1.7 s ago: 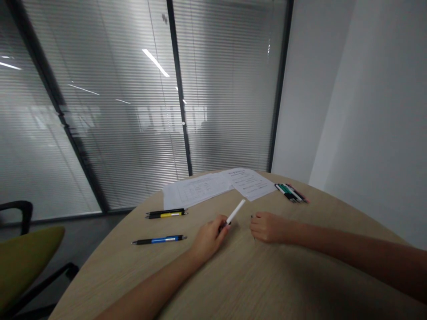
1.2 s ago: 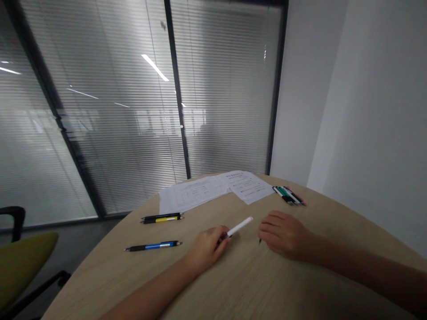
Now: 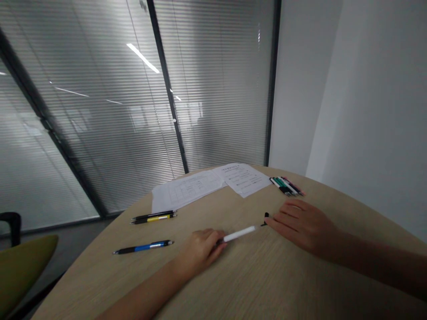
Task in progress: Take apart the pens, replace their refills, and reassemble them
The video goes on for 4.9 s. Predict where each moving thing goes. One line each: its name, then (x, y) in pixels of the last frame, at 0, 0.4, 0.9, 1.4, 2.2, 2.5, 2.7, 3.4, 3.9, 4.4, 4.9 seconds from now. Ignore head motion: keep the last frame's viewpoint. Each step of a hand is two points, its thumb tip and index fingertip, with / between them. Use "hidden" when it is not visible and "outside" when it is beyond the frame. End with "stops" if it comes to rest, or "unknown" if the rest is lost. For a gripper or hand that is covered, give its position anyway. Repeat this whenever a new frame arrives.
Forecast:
white pen barrel: (238, 235) (238, 234) (228, 219) (210, 203) (234, 230) (235, 230) (235, 230) (235, 237) (235, 244) (228, 228) (230, 229)
thin pen refill: (264, 224) (251, 214) (241, 206) (213, 184) (254, 221) (253, 221) hidden hidden hidden hidden hidden
black pen grip sleeve: (267, 215) (267, 215) (267, 215) (267, 215) (271, 207) (266, 214) (265, 217) (256, 233) (254, 241) (242, 219) (244, 221)
left hand: (223, 244)/(225, 241) (223, 243)/(225, 241) (219, 235)/(221, 233) (210, 220)/(212, 222) (222, 239)/(224, 236) (222, 239)/(224, 237) (222, 240)/(224, 237) (223, 242)/(226, 240) (228, 248)/(229, 245) (221, 236)/(223, 233) (222, 237)/(225, 234)
right hand: (278, 225)/(269, 226) (264, 226)/(254, 225) (278, 201)/(270, 198) (270, 209)/(264, 207) (278, 207)/(273, 205) (274, 215)/(268, 212) (271, 218)/(265, 214) (265, 233)/(260, 230) (262, 242)/(257, 240) (279, 223)/(270, 223) (276, 222)/(274, 226)

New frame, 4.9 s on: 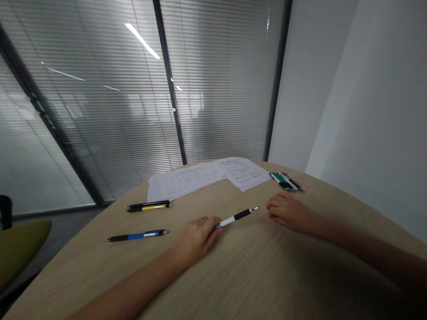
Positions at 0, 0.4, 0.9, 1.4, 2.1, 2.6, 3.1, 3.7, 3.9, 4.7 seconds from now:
white pen barrel: (227, 221) (226, 221) (228, 224) (228, 224) (228, 224) (228, 224) (230, 227) (231, 229) (229, 226) (228, 223)
black pen grip sleeve: (242, 214) (241, 213) (244, 218) (244, 218) (244, 218) (244, 217) (246, 221) (248, 224) (246, 220) (244, 216)
small pen spring: hidden hidden (268, 210) (265, 210) (262, 213) (262, 210) (261, 215) (261, 219) (260, 216) (255, 211)
right hand: (274, 216)/(271, 221) (273, 214)/(273, 218) (273, 208)/(273, 209) (270, 209)/(272, 207) (267, 208)/(265, 212) (268, 210)/(268, 212) (265, 214)/(265, 216) (263, 221)/(262, 223) (265, 217)/(263, 218) (279, 217)/(276, 222)

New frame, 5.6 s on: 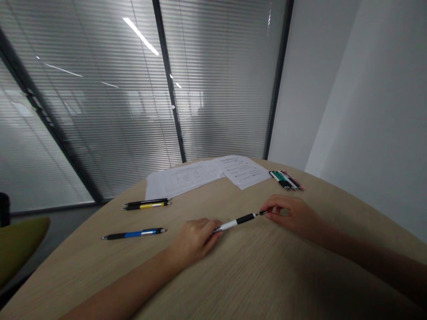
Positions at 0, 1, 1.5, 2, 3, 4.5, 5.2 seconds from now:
white pen barrel: (229, 225) (230, 230) (230, 232) (230, 229) (232, 235) (231, 226) (232, 231)
black pen grip sleeve: (245, 219) (247, 225) (248, 227) (248, 224) (250, 230) (248, 221) (250, 226)
metal pen tip cone: (263, 212) (263, 221) (265, 223) (263, 219) (264, 225) (261, 217) (265, 221)
left hand: (219, 233)/(221, 228) (220, 238)/(224, 234) (221, 239)/(224, 235) (221, 237)/(224, 232) (222, 242)/(225, 238) (220, 235)/(222, 230) (222, 239)/(225, 234)
right hand: (268, 214)/(262, 214) (266, 222)/(262, 224) (266, 223)/(263, 227) (267, 219)/(263, 222) (265, 226)/(261, 230) (262, 214)/(255, 221) (263, 227)/(267, 225)

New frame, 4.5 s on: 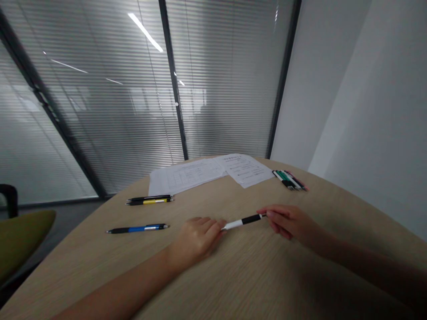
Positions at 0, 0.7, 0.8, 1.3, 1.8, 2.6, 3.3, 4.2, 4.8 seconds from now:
white pen barrel: (234, 224) (235, 229) (235, 231) (239, 238) (240, 238) (236, 234) (235, 230) (236, 230) (241, 242)
black pen grip sleeve: (251, 219) (253, 224) (253, 226) (257, 234) (259, 235) (256, 231) (253, 226) (255, 227) (263, 244)
metal pen tip cone: (264, 215) (268, 220) (268, 222) (269, 231) (272, 233) (268, 230) hidden hidden (281, 245)
left hand: (222, 232)/(225, 227) (224, 236)/(227, 231) (224, 237)/(227, 232) (224, 245)/(230, 240) (224, 242)/(230, 236) (225, 238)/(228, 234) (225, 237)/(228, 231) (225, 236)/(228, 230) (226, 245)/(232, 240)
right hand: (265, 213)/(258, 219) (266, 226)/(270, 224) (265, 227)/(269, 225) (263, 224)/(278, 244) (263, 216)/(265, 241) (264, 223)/(275, 243) (266, 224)/(267, 232) (266, 225)/(272, 237) (265, 238)/(278, 266)

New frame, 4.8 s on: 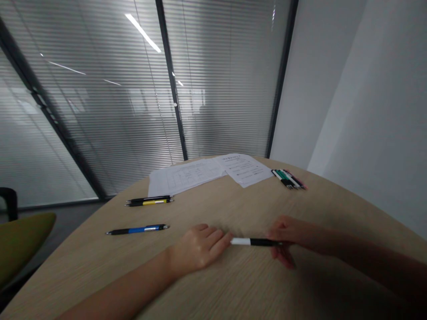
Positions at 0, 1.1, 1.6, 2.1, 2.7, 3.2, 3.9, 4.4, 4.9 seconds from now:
white pen barrel: (240, 241) (264, 228) (276, 206) (295, 200) (295, 201) (295, 202) (298, 204) (297, 204) (294, 207)
black pen grip sleeve: (262, 243) (289, 248) (288, 235) (296, 233) (296, 236) (297, 239) (299, 243) stops
metal pen tip cone: (280, 244) (301, 260) (294, 247) (298, 243) (298, 248) (299, 251) (301, 255) stops
left hand: (225, 245)/(231, 239) (229, 245)/(234, 219) (241, 282)/(243, 238) (243, 284)/(243, 238) (243, 286)/(242, 239) (245, 286)/(242, 239) (245, 283)/(243, 238) (243, 285)/(242, 239) (247, 285)/(243, 239)
right hand: (264, 237)/(277, 264) (266, 228)/(258, 233) (276, 208)/(272, 207) (288, 175)/(302, 204) (290, 176)/(302, 206) (289, 178)/(301, 208) (290, 182)/(305, 211) (287, 183)/(303, 211) (284, 183)/(297, 213)

